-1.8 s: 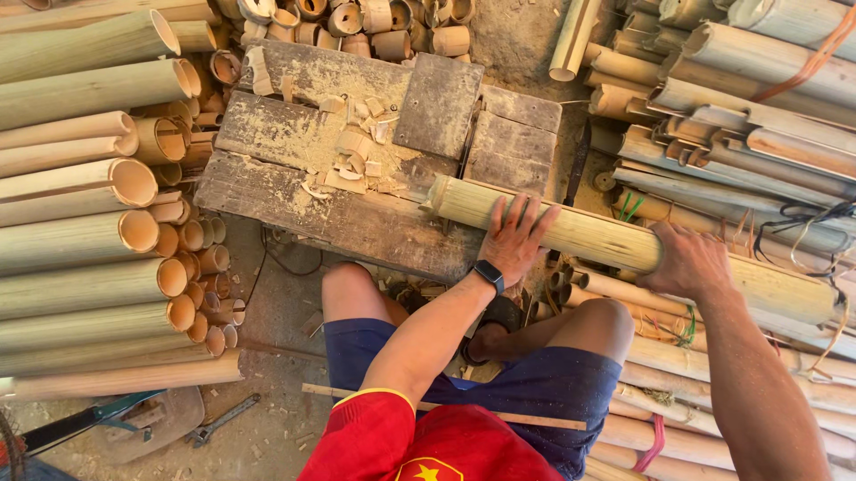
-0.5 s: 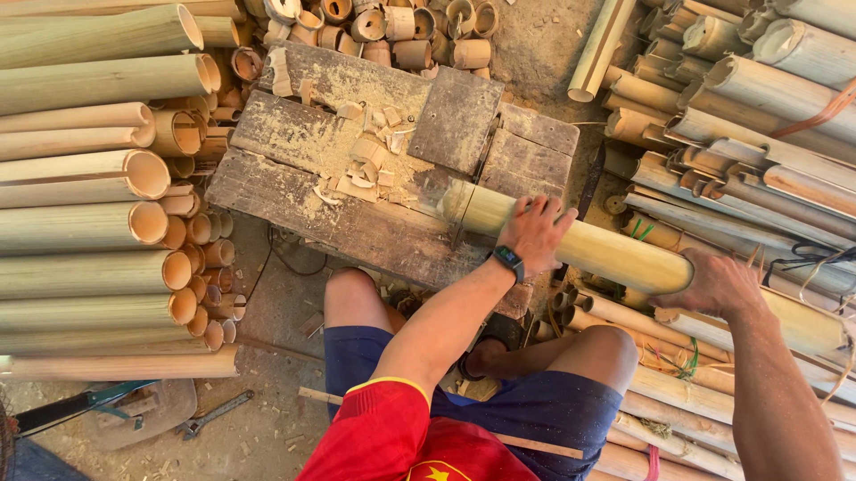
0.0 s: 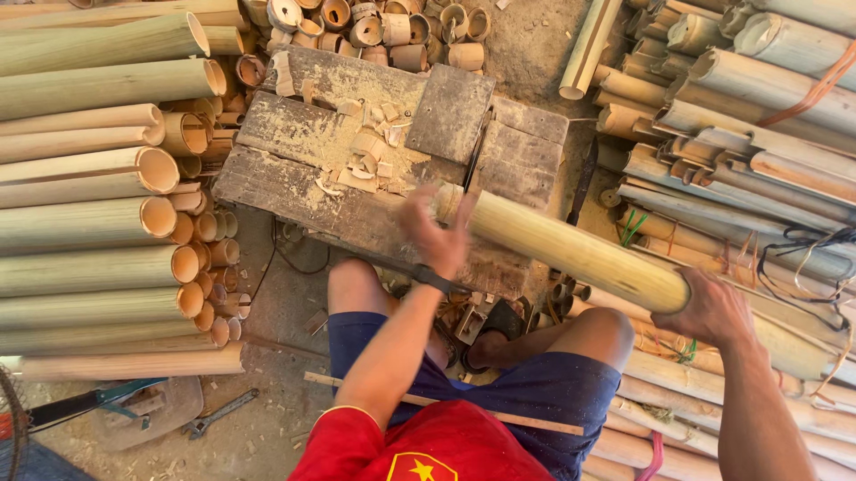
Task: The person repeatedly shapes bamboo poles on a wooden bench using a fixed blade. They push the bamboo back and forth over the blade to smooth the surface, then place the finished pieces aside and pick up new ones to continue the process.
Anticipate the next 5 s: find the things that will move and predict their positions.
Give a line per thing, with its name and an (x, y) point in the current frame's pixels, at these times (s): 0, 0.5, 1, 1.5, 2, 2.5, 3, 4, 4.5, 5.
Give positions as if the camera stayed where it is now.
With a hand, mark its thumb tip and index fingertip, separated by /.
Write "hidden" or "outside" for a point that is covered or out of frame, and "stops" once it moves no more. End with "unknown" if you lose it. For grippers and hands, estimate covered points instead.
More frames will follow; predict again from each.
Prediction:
pale green bamboo pole: (635, 278) (633, 354) (580, 346) (612, 376) (782, 333) (628, 325) (636, 290) (635, 260) (640, 259) (641, 254)
thin bamboo measuring stick: hidden hidden (578, 309) (590, 336) hidden hidden hidden hidden hidden hidden
left hand: (477, 208)/(452, 193) (421, 161)/(396, 131) (480, 276)/(440, 222) (466, 269)/(443, 253) (527, 275)/(501, 229) (546, 248)/(526, 231) (557, 283)/(543, 264) (550, 259)/(555, 215) (555, 261)/(557, 212) (551, 253)/(564, 211)
right hand: (655, 319)/(675, 275) (637, 387)/(665, 342) (622, 341)/(628, 317) (587, 367)/(568, 349) (750, 329)/(801, 321) (622, 355)/(642, 304) (653, 326)/(678, 278) (663, 307)/(693, 257) (662, 305)/(695, 261) (662, 298)/(691, 257)

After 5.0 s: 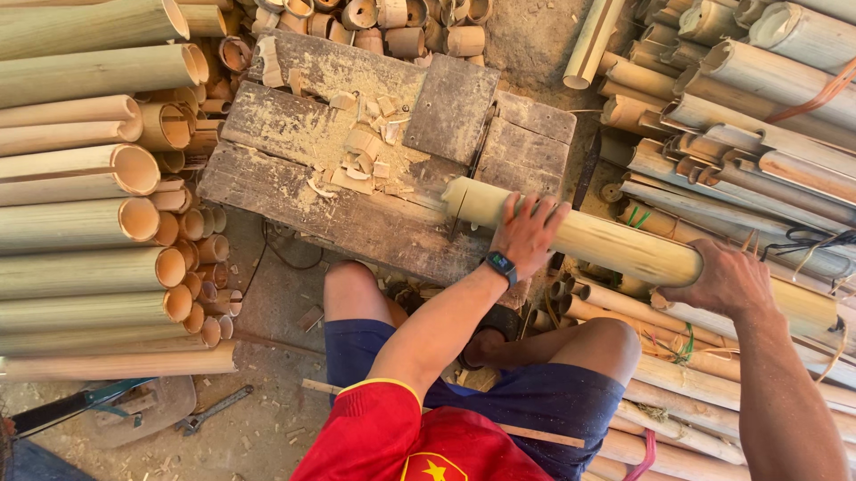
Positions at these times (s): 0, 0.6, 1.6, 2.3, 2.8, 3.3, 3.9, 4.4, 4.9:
pale green bamboo pole: (642, 257) (645, 262) (426, 149) outside stops
split yellowish bamboo pole: hidden hidden hidden hidden hidden hidden hidden (833, 374) (615, 296)
thin bamboo measuring stick: hidden hidden (637, 300) (631, 333) (668, 371) (703, 389) (699, 234) (765, 226) (661, 365)
left hand: (548, 250)/(563, 207) (553, 266)/(556, 209) (413, 321)/(395, 275) (442, 176)/(439, 150) (514, 404)/(519, 378) (530, 384)/(528, 363) (475, 364)/(472, 348) (604, 374)/(627, 306) (534, 258)/(525, 226)
right hand: (659, 296)/(689, 255) (657, 302)/(691, 256) (698, 356)/(710, 364) (654, 401)/(666, 409) (664, 406)/(667, 423) (646, 383)/(630, 392) (666, 294)/(679, 285) (714, 383)/(736, 371) (675, 410)/(700, 393)

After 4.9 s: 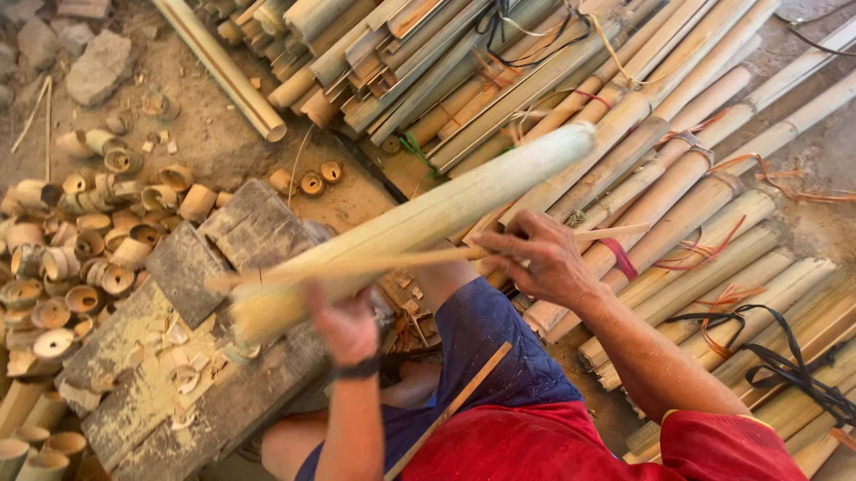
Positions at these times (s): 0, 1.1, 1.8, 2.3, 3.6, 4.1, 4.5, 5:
split yellowish bamboo pole: (415, 230) (430, 314) (417, 209) (423, 210) (408, 188) (410, 186) (404, 190) (410, 182)
left hand: (324, 291)/(317, 270) (281, 385)/(279, 363) (382, 281)/(345, 262) (263, 342)/(246, 341) (358, 255)/(321, 238) (387, 261)/(325, 237) (373, 257)/(330, 240) (367, 258)/(329, 234)
right hand: (481, 264)/(471, 240) (459, 324)/(434, 282) (444, 228)/(405, 190) (443, 226)/(407, 190) (434, 213)/(409, 165) (436, 200)/(422, 149) (431, 212)/(411, 157) (439, 206)/(421, 145)

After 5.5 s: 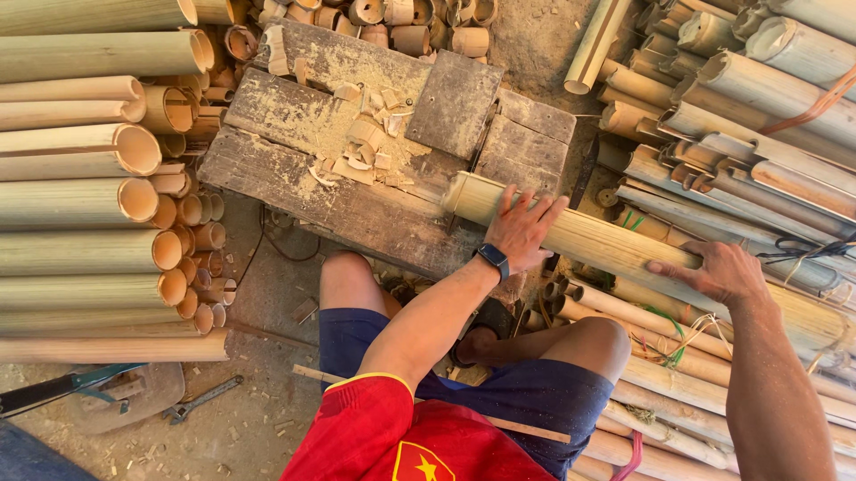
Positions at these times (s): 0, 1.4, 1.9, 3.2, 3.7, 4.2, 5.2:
split yellowish bamboo pole: (645, 261) (586, 339) (596, 353) (626, 299) (634, 270) (636, 260) (633, 254)
thin bamboo measuring stick: hidden (583, 318) (598, 334) hidden hidden hidden hidden
left hand: (546, 255)/(561, 197) (476, 274)/(442, 239) (451, 262)/(434, 250) (534, 223)/(526, 220) (548, 269)/(561, 229) (550, 256)/(565, 208) (564, 260)/(567, 212)
right hand: (651, 273)/(683, 253) (632, 352)/(631, 333) (571, 361)/(567, 352) (625, 325)/(661, 282) (632, 303)/(660, 252) (643, 297)/(670, 243) (656, 299)/(681, 247)

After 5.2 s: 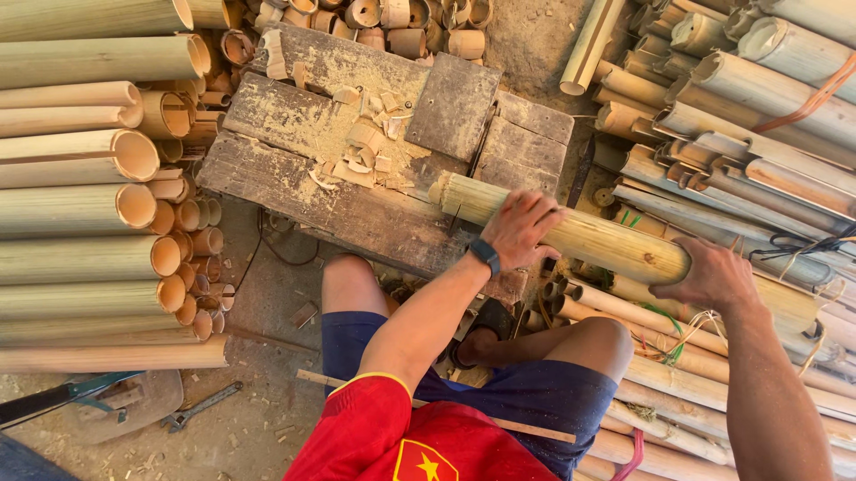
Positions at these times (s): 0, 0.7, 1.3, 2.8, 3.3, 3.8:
split yellowish bamboo pole: (629, 251) (628, 254) (635, 294) hidden hidden hidden
thin bamboo measuring stick: hidden hidden hidden (625, 389) (646, 369) (635, 354)
round bamboo node offcut with a hole: hidden (449, 196) (438, 180) (438, 171) hidden hidden
left hand: (560, 258)/(563, 210) (559, 259)/(568, 218) (520, 269)/(534, 231) (424, 152)/(413, 156) (525, 275)/(527, 267) (530, 285)/(540, 279)
right hand: (652, 295)/(676, 243) (659, 291)/(683, 247) (650, 334)/(674, 287) (632, 406)/(646, 420) (646, 391)/(646, 408) (665, 316)/(648, 318)

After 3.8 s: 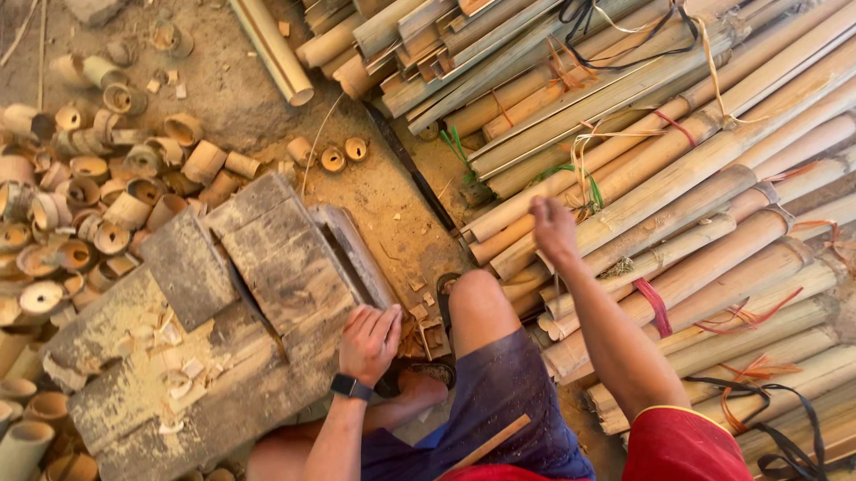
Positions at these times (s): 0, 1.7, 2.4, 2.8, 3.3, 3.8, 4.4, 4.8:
pale bamboo pole: hidden (528, 94) (651, 146) (536, 232) (464, 347) (466, 337) (478, 332) (481, 288)
thin bamboo measuring stick: (551, 247) (491, 137) (714, 198) (566, 239) (469, 340) (462, 346) (492, 340) hidden
left hand: (397, 316)/(395, 307) (429, 327)/(421, 324) (437, 305)/(429, 295) (537, 311)/(543, 300) (336, 462)/(334, 395) (277, 431)/(293, 415) (300, 406)/(296, 390) (348, 364)/(319, 358)
right hand: (537, 199)/(534, 208) (481, 119)/(475, 127) (664, 230)/(645, 240) (604, 317)/(604, 316) (503, 345)/(477, 341) (476, 344)/(460, 335) (503, 336)/(481, 300) (505, 281)/(491, 250)

